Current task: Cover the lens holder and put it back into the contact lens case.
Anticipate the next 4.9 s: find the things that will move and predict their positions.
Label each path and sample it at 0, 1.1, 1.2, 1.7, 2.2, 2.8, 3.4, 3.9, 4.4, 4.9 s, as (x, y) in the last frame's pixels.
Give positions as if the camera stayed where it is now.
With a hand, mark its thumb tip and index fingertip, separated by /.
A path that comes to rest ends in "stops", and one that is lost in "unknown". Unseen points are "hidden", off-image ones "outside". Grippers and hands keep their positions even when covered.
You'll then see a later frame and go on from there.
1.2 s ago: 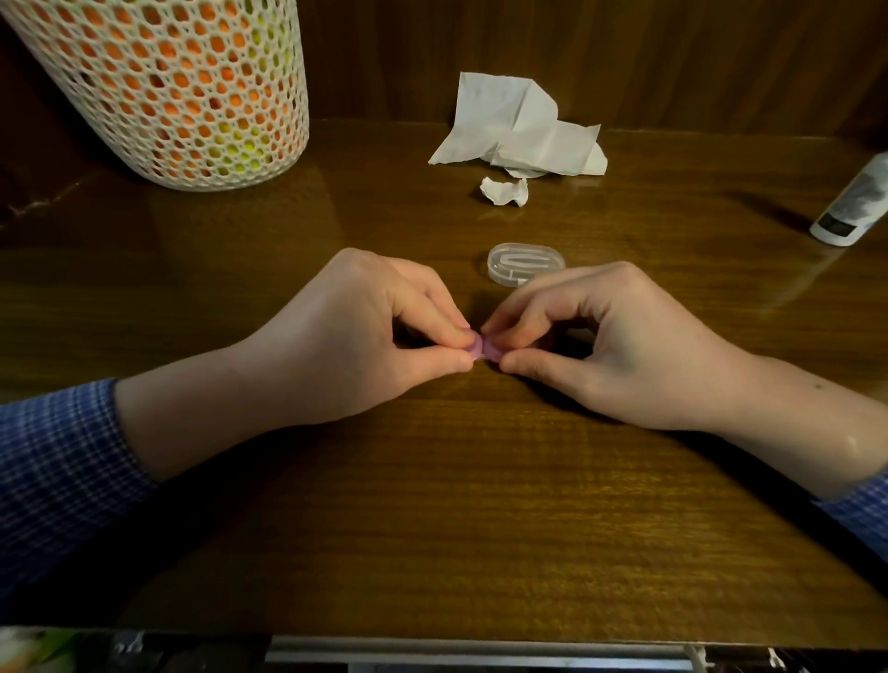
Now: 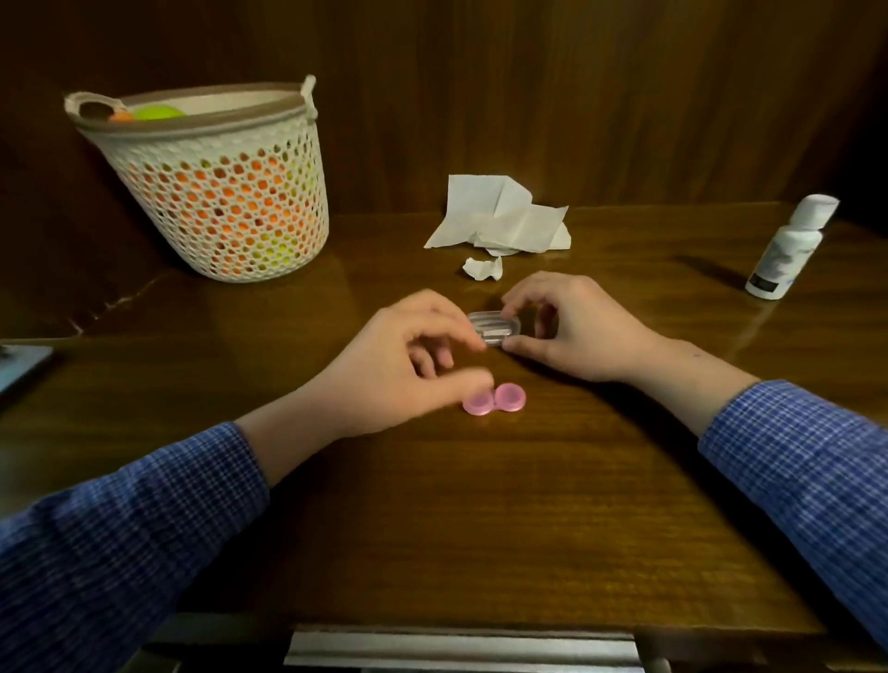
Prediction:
pink contact lens holder: (494, 400) (494, 400) (494, 400) (494, 400) (494, 400) (504, 352) (490, 359) (488, 352) (496, 344) (499, 341)
clear plastic contact lens case: (493, 327) (487, 335) (486, 334) (483, 342) (486, 345) (487, 352) (487, 349) (486, 348) (495, 340) (498, 337)
left hand: (485, 374)/(486, 344) (481, 348)/(469, 298) (479, 347)/(468, 296) (477, 359)/(469, 290) (477, 367)/(471, 292) (481, 376)/(480, 301) (484, 374)/(482, 305) (480, 367)/(484, 334) (481, 343)/(496, 330) (483, 340)/(498, 327)
right hand: (498, 347)/(496, 322) (477, 340)/(471, 333) (480, 338)/(470, 328) (487, 330)/(477, 319) (517, 353)/(526, 336) (516, 356)/(501, 342) (502, 358)/(482, 348) (510, 340)/(493, 327) (514, 343)/(499, 337) (516, 339)/(500, 333)

